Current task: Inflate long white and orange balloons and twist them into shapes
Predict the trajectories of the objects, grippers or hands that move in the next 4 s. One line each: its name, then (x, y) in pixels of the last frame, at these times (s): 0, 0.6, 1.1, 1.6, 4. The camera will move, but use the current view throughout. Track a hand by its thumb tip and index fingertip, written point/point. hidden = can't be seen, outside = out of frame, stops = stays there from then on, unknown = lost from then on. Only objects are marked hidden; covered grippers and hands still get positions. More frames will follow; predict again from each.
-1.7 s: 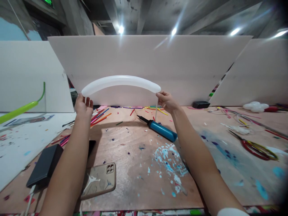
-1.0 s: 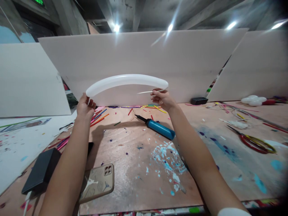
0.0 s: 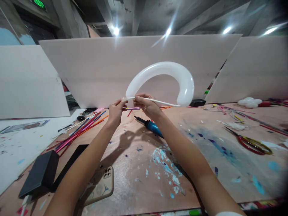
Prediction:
long white balloon: (167, 67) (158, 90) (161, 107) (146, 97) (162, 99)
left hand: (127, 97)/(128, 101) (131, 105)/(133, 105) (123, 101)/(125, 99) (113, 98)/(112, 96) unknown
right hand: (135, 97)/(136, 98) (133, 103)/(134, 104) (133, 103)/(134, 100) (147, 96)/(154, 84) (123, 118)/(120, 119)

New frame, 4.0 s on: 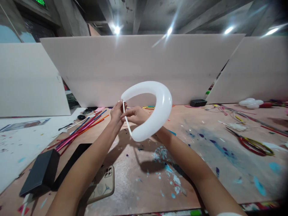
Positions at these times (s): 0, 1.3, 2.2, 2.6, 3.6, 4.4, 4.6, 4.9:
long white balloon: (164, 99) (181, 132) (160, 127) (180, 127) (177, 122) (161, 124) stops
right hand: (124, 118)/(121, 119) (134, 104)/(130, 106) (135, 99)/(136, 105) (137, 97)/(136, 97) (139, 101)/(139, 104) (135, 106)/(138, 111) (134, 106)/(137, 111) (134, 106)/(133, 111)

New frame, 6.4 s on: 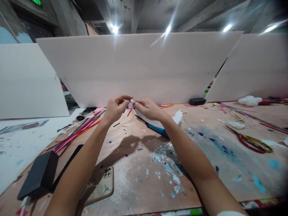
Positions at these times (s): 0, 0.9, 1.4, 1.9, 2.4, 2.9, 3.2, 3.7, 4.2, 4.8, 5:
long white balloon: (158, 124) (158, 125) (158, 125) (158, 125) (158, 126) (134, 115) (132, 112) (128, 108) (129, 111) (120, 118) (115, 119)
blue hand pump: (156, 129) (156, 129) (156, 129) (156, 129) (156, 129) (156, 129) (156, 129) (156, 129) (156, 129) (149, 124) (143, 120)
left hand: (130, 101)/(132, 99) (134, 103)/(133, 100) (133, 104)/(130, 101) (133, 104)/(131, 103) (131, 107)/(131, 105) (119, 112)/(120, 111) (123, 111)/(123, 111) (120, 107)/(119, 105) (131, 114)/(133, 109) (112, 98)/(114, 95) (118, 99)/(119, 97)
right hand: (135, 104)/(133, 110) (134, 104)/(133, 111) (134, 104)/(135, 111) (134, 105)/(135, 112) (132, 110)/(134, 116) (135, 122)/(135, 115) (132, 118)/(131, 111) (130, 113)/(129, 113) (130, 110)/(131, 116) (138, 123)/(138, 121) (129, 116)/(130, 117)

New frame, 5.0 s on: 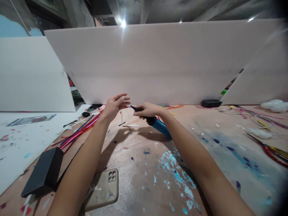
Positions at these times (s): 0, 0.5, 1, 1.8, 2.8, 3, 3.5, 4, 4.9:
long white balloon: (122, 118) (127, 118) (127, 117) (128, 117) (140, 123) (138, 131) (139, 131) (142, 99) (131, 106)
left hand: (126, 97)/(127, 94) (131, 91)/(133, 88) (133, 92)/(135, 85) (133, 94)/(136, 86) (140, 106)/(151, 86) (139, 108)/(151, 86) (140, 108)/(151, 87) (140, 108)/(150, 87) (143, 104)/(138, 96)
right hand: (136, 116)/(137, 117) (129, 108)/(127, 110) (129, 109)/(128, 112) (128, 110)/(129, 115) (153, 102)/(152, 100) (154, 104)/(153, 101) (153, 104)/(152, 102) (152, 103)/(152, 103) (154, 103)/(153, 106)

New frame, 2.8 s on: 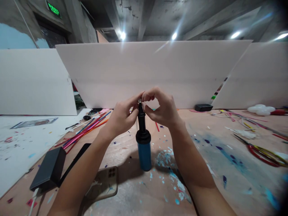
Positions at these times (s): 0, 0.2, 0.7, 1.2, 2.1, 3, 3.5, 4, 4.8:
long white balloon: (137, 122) (136, 128) (137, 128) (139, 102) (130, 108) (127, 108) (127, 108) (130, 108) (136, 91)
left hand: (137, 108)/(146, 92) (137, 110)/(146, 92) (137, 110)/(146, 93) (137, 110)/(145, 93) (139, 106)/(135, 100) (136, 107)/(140, 108) (138, 107)/(141, 109) (138, 109)/(141, 110) (140, 113)/(144, 113)
right hand: (147, 105)/(146, 103) (148, 106)/(147, 104) (147, 106)/(146, 104) (147, 106)/(146, 105) (148, 106)/(147, 108) (149, 108)/(146, 111) (149, 109)/(149, 112) (150, 109)/(152, 110) (152, 116)/(155, 122)

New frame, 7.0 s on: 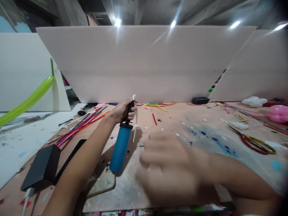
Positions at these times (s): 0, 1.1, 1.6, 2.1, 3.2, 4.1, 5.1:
long white balloon: (136, 117) (130, 90) (117, 92) (115, 90) (87, 74) (65, 57) (67, 71)
blue hand pump: (122, 141) (123, 130) (146, 144) (143, 133) (142, 127) (139, 140) (135, 144)
left hand: (134, 98)/(137, 101) (133, 93)/(134, 95) (124, 94)/(123, 95) (129, 98)/(128, 98) (122, 85)/(124, 88) (112, 77)/(113, 79) (119, 93)/(117, 94)
right hand: (143, 158)/(146, 162) (134, 107)/(131, 112) (139, 127)/(138, 137) unknown

